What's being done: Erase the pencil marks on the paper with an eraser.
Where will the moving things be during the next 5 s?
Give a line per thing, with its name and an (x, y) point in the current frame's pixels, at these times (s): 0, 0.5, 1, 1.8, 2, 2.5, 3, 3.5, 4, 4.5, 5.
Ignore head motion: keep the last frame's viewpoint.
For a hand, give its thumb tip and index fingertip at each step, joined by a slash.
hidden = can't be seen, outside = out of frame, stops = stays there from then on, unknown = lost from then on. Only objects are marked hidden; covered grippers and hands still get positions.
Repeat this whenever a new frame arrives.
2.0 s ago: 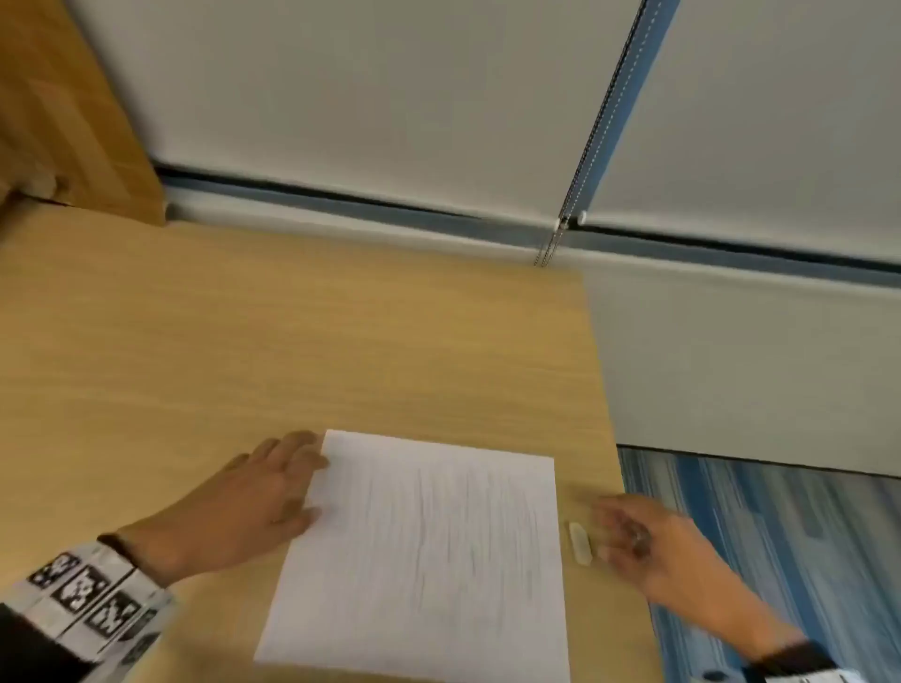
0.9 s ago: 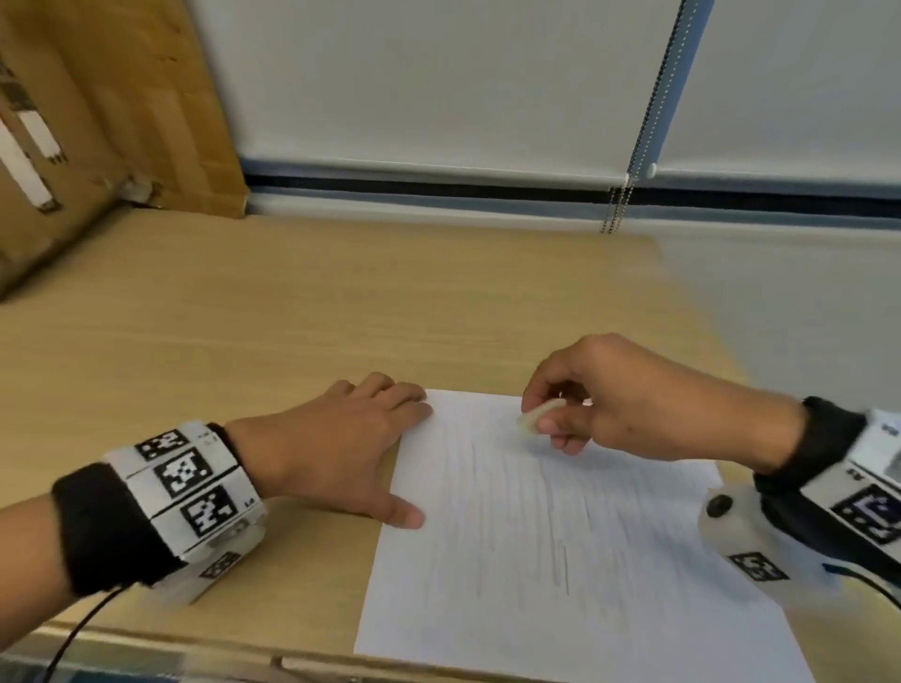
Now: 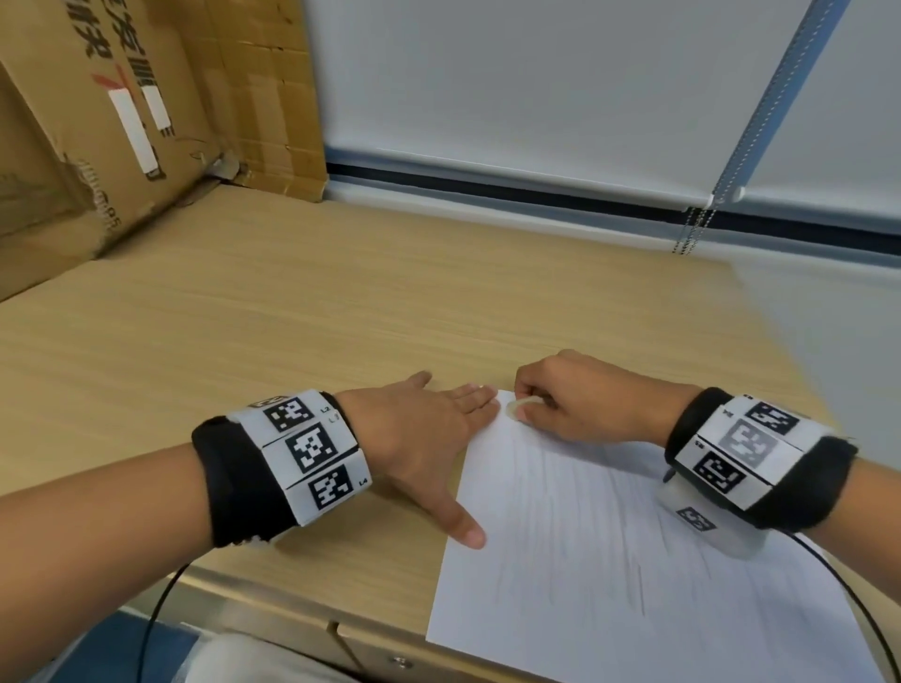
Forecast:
small white eraser: (522, 408) (530, 424) (539, 432) (533, 442) (529, 444) (527, 423) (522, 466) (524, 459) (520, 454) (516, 535) (510, 539)
left hand: (482, 537)/(501, 396) (483, 540)/(503, 394) (484, 537)/(501, 392) (484, 522)/(509, 388) (483, 519)/(508, 387) (471, 534)/(508, 389) stops
right hand: (511, 408)/(532, 416) (514, 427)/(545, 434) (522, 436)/(549, 446) (515, 446)/(546, 450) (512, 445)/(549, 450) (510, 425)/(543, 430) (510, 463)/(544, 470) (510, 459)/(546, 466) (500, 462)/(531, 468) (500, 533)/(531, 539) (490, 539)/(526, 545)

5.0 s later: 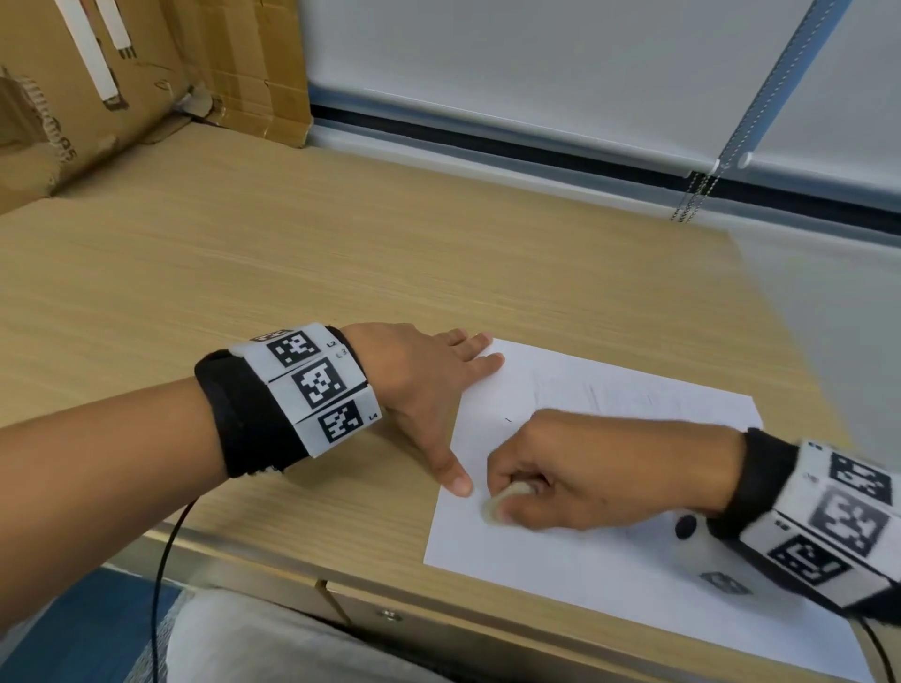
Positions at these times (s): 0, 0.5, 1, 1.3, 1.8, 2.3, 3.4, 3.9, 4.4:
small white eraser: (507, 500) (508, 470) (529, 376) (522, 367) (524, 392) (534, 387) (532, 425) (533, 365) (522, 431)
right hand: (486, 499)/(522, 505) (486, 475)/(521, 481) (514, 377)/(555, 389) (504, 370)/(547, 380) (508, 390)/(558, 396) (516, 389)/(567, 395) (518, 422)/(571, 422) (514, 368)/(561, 379) (506, 425)/(559, 425)

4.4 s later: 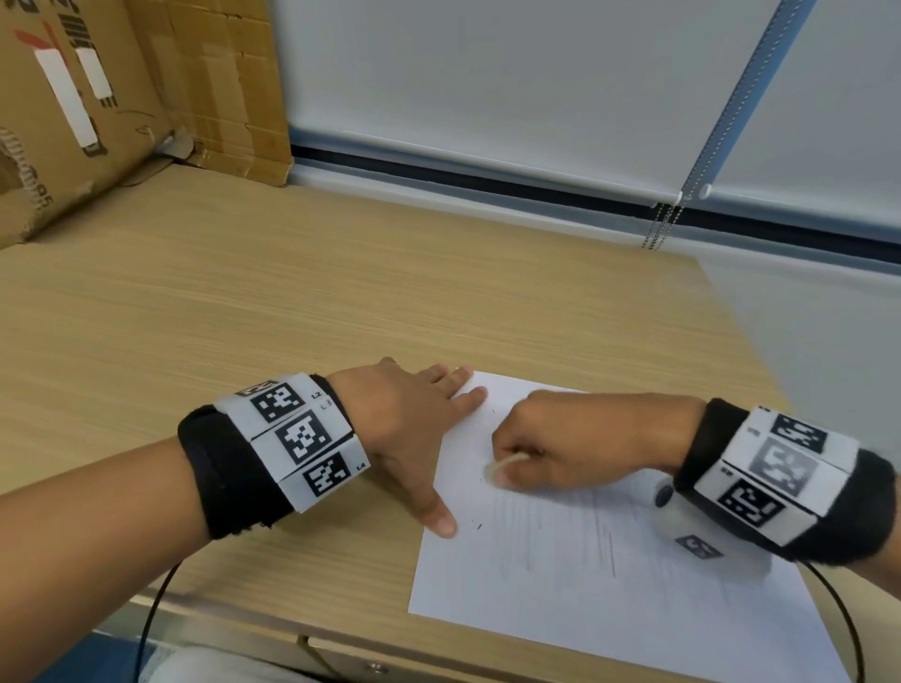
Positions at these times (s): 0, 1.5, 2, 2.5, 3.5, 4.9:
small white eraser: (504, 466) (502, 510) (500, 507) (509, 397) (501, 394) (515, 455)
right hand: (487, 461)/(540, 459) (482, 507)/(533, 508) (480, 512)/(534, 512) (494, 395)/(536, 407) (483, 395)/(531, 401) (500, 456)/(555, 450)

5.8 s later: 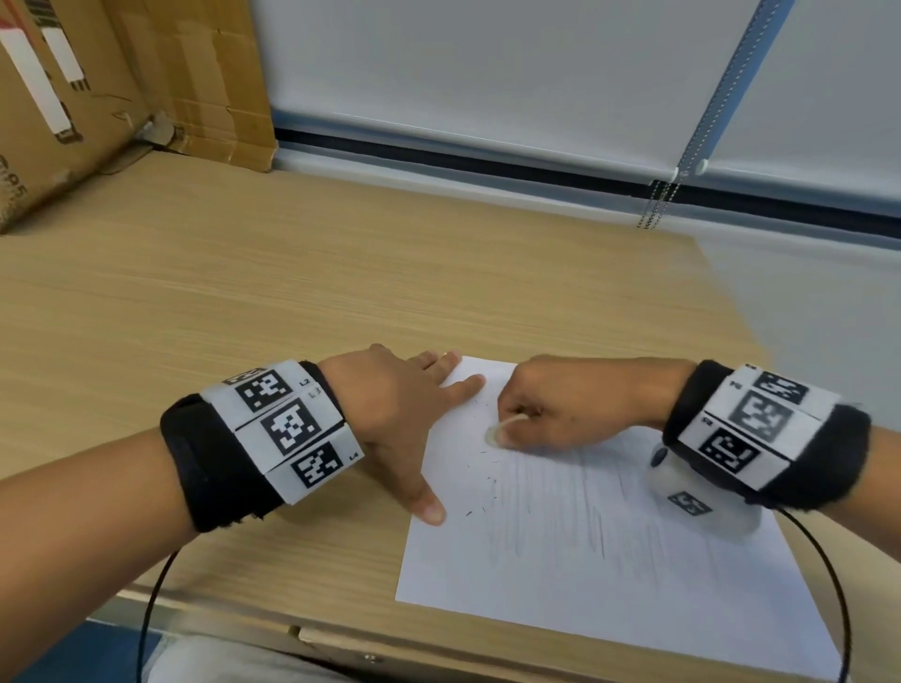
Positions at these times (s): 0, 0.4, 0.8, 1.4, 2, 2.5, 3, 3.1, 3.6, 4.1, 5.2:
small white eraser: (505, 428) (502, 444) (501, 510) (481, 495) (492, 542) (505, 534) (506, 442) (506, 389) (511, 392) (517, 410) (518, 376)
right hand: (486, 432)/(545, 428) (482, 442)/(539, 446) (478, 500)/(544, 498) (459, 487)/(518, 489) (467, 531)/(531, 530) (483, 531)/(544, 529) (488, 445)/(544, 445) (490, 392)/(540, 400) (495, 394)/(544, 401) (498, 409)/(553, 405) (500, 380)/(549, 381)

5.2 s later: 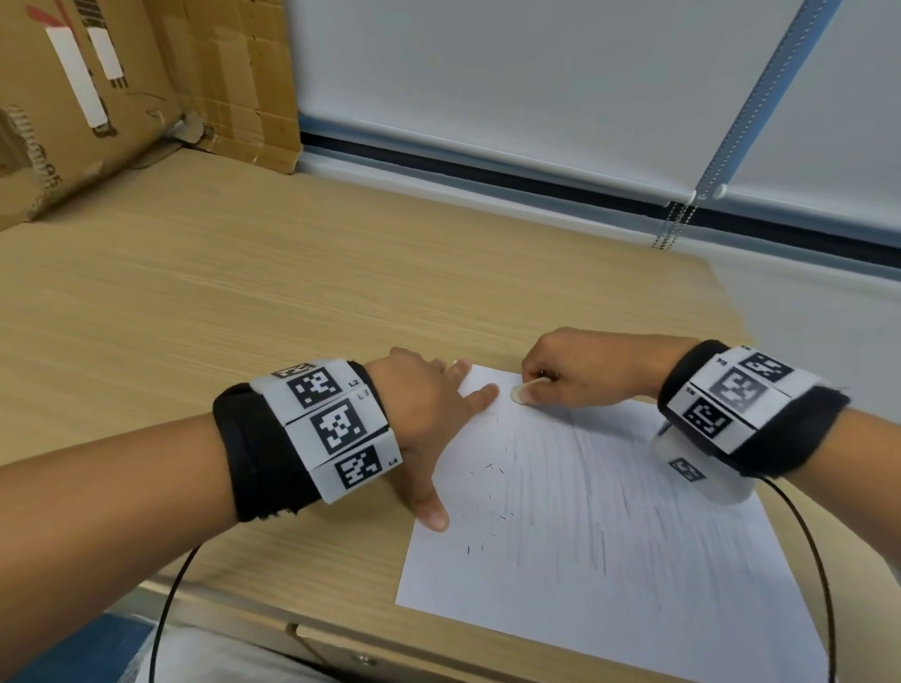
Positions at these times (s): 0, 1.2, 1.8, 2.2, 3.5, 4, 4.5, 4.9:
small white eraser: (528, 389) (523, 431) (516, 407) (522, 440) (518, 475) (521, 505) (523, 450) (530, 432)
right hand: (510, 391)/(559, 395) (505, 435)/(553, 437) (509, 411)/(522, 426) (512, 443)/(542, 449) (508, 485)/(538, 490) (512, 511)/(540, 515) (520, 451)/(551, 458) (516, 441)/(535, 445)

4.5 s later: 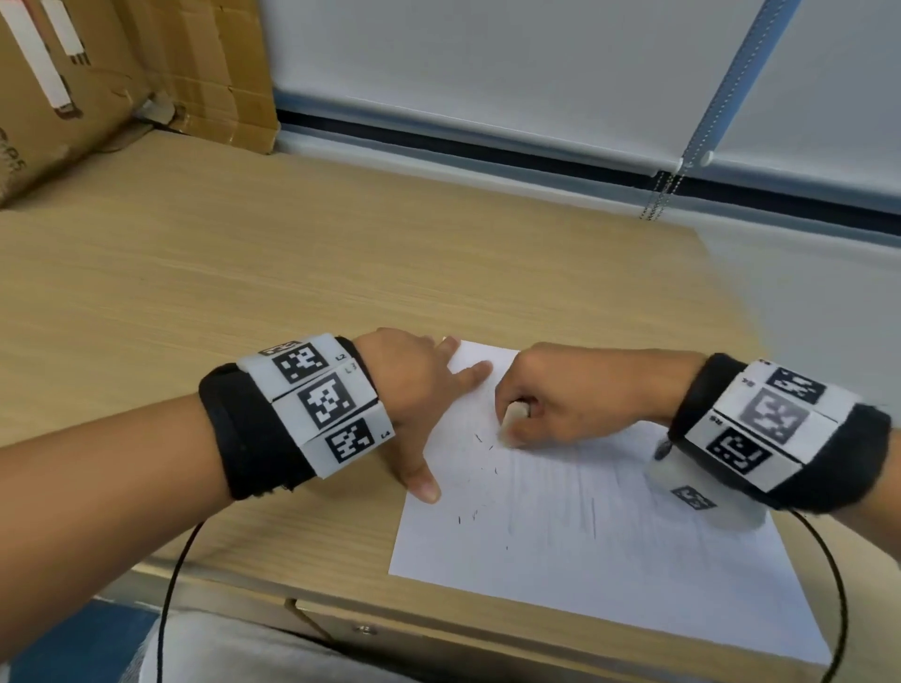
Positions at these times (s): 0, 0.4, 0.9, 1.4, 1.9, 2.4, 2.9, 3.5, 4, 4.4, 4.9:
small white eraser: (512, 421) (520, 403) (518, 367) (518, 361) (514, 406) (517, 417) (519, 432) (517, 467) (522, 475) (517, 411) (520, 376)
left hand: (424, 501)/(491, 355) (426, 503)/(491, 361) (454, 503)/(495, 360) (451, 501)/(498, 352) (450, 505)/(506, 366) (450, 502)/(510, 367) (451, 501)/(508, 366) (449, 501)/(507, 358) (449, 502)/(506, 358) (449, 502)/(502, 359) (452, 501)/(503, 350)
right hand: (510, 422)/(540, 428) (506, 413)/(525, 416) (506, 381)/(529, 382) (503, 378)/(526, 379) (502, 414)/(526, 417) (502, 432)/(522, 437) (505, 450)/(523, 454) (504, 477)/(534, 481) (509, 485)/(545, 486) (502, 423)/(534, 424) (504, 389)/(532, 389)

